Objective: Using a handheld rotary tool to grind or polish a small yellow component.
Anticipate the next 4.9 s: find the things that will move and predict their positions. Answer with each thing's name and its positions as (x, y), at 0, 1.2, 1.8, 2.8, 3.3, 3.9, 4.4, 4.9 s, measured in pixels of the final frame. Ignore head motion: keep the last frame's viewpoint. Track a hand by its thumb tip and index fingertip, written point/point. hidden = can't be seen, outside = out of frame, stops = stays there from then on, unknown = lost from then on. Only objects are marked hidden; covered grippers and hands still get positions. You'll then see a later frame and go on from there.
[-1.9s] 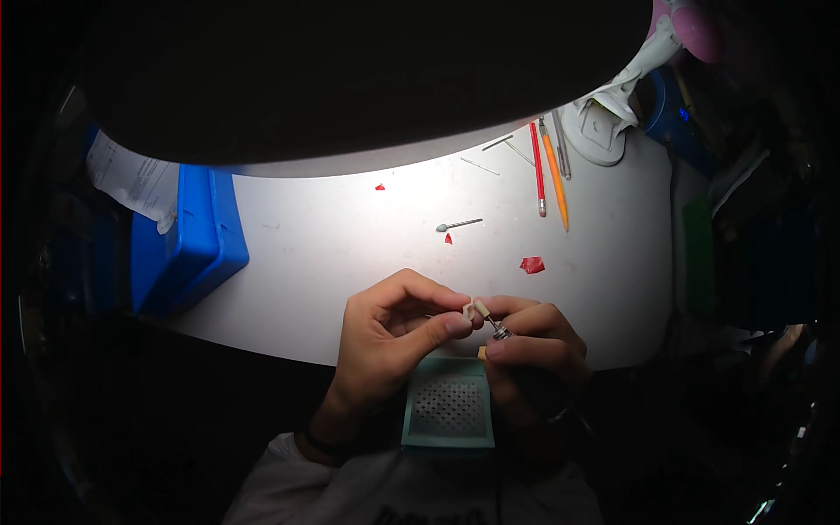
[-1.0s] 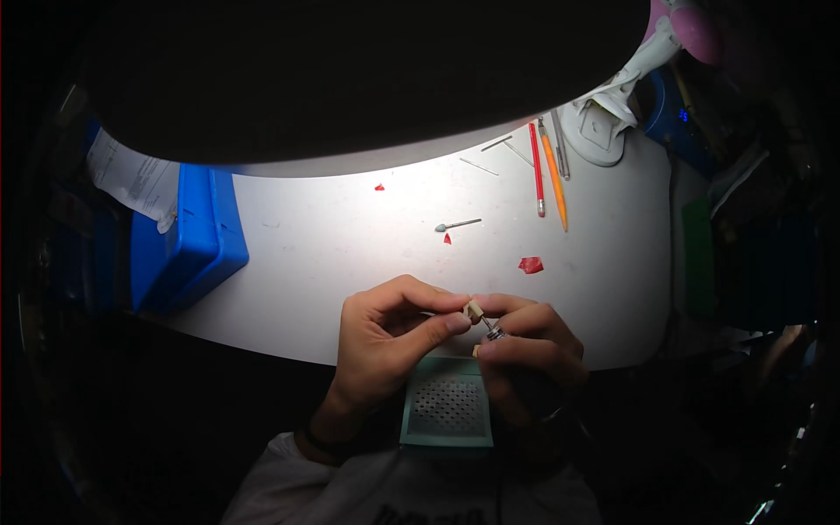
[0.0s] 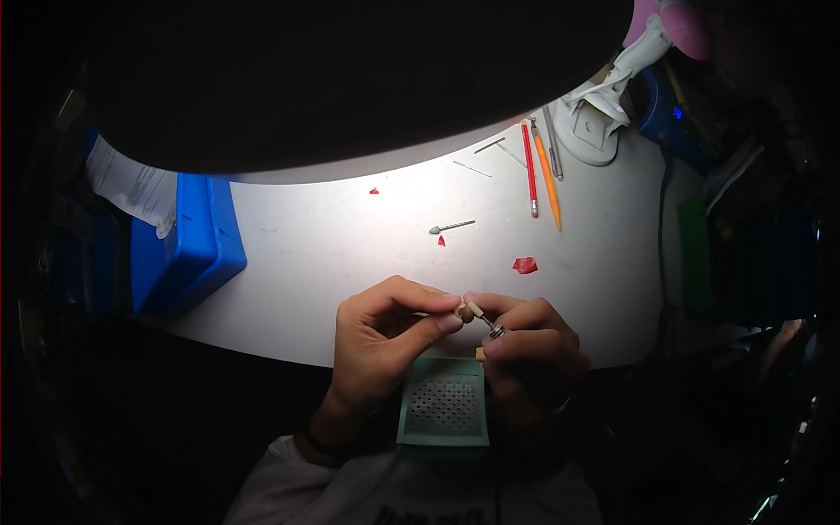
handheld rotary tool: (529, 375) (528, 375) (540, 367) (524, 350) stops
small ivory dental crown: (462, 308) (465, 310) (465, 313) (469, 324) stops
small yellow tooth die: (480, 353) (476, 356) (489, 343) (478, 324) stops
left hand: (450, 320)/(451, 304) (453, 319)/(453, 305) (455, 323)/(454, 308) (462, 333)/(464, 311) (458, 325)/(464, 308) (459, 327)/(465, 309) (460, 327)/(463, 308) (463, 331)/(466, 315)
right hand: (479, 357)/(486, 348) (477, 362)/(483, 351) (480, 351)/(494, 334) (474, 334)/(487, 312) stops

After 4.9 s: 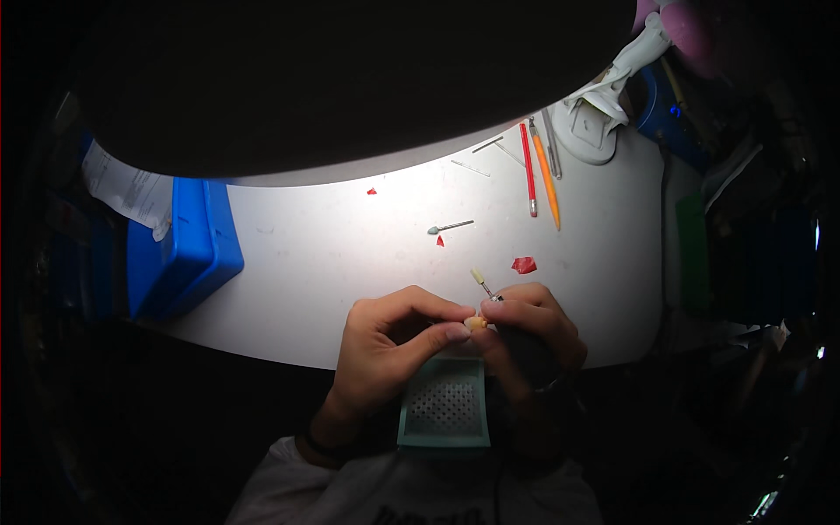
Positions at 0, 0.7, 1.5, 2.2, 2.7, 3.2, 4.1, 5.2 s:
handheld rotary tool: (522, 345) (519, 346) (522, 378) stops
small ivory dental crown: (469, 323) (466, 324) (461, 309) stops
small yellow tooth die: (478, 323) (474, 323) (475, 355) hidden hidden hidden hidden hidden
left hand: (460, 330)/(463, 314) (459, 332)/(464, 313) (450, 318)/(453, 300) stops
right hand: (472, 332)/(486, 306) (465, 336)/(483, 309) (473, 356)/(480, 349) (474, 356)/(473, 348) stops

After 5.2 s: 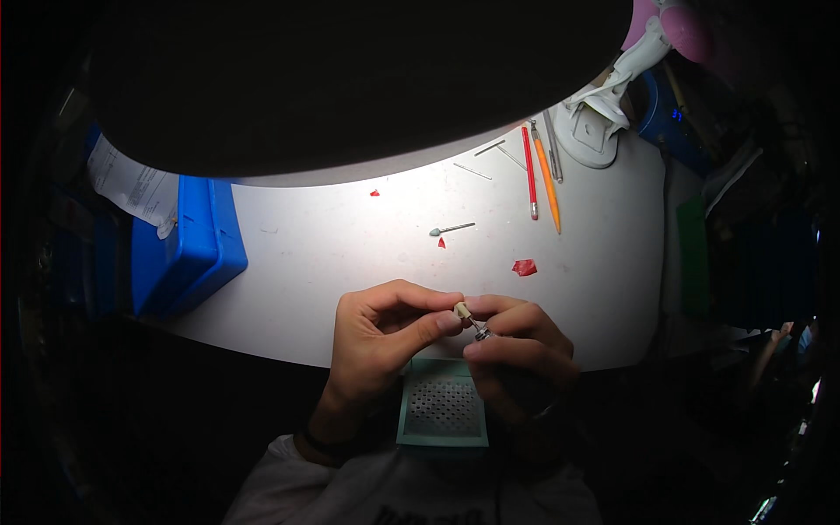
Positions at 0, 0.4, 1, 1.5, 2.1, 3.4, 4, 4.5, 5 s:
handheld rotary tool: (519, 378) (519, 378) (528, 377) (523, 354) (522, 353) stops
small ivory dental crown: (458, 310) (458, 311) (461, 311) (468, 327) (470, 328) (466, 327) stops
left hand: (448, 318)/(454, 300) (450, 318)/(455, 300) (450, 320)/(455, 302) (461, 339)/(464, 315) (461, 339)/(464, 315) (460, 339)/(463, 320) (458, 328)/(462, 308) stops

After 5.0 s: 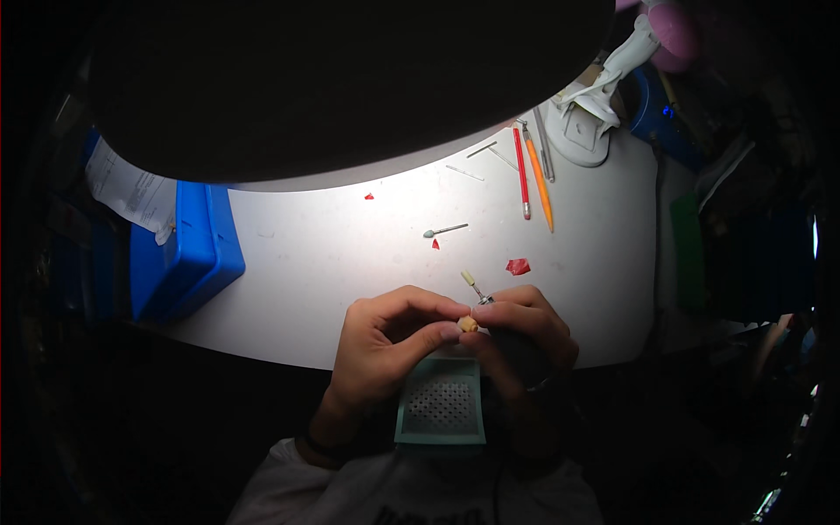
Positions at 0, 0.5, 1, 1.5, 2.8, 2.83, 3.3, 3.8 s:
handheld rotary tool: (514, 345) (522, 366) (512, 377) stops
small yellow tooth die: (469, 324) (476, 346) hidden hidden hidden hidden hidden hidden
left hand: (454, 330)/(459, 312) (450, 319)/(452, 298) (444, 318)/(450, 300) stops
right hand: (464, 338)/(477, 310) (471, 342)/(480, 331) (461, 358)/(466, 346) stops

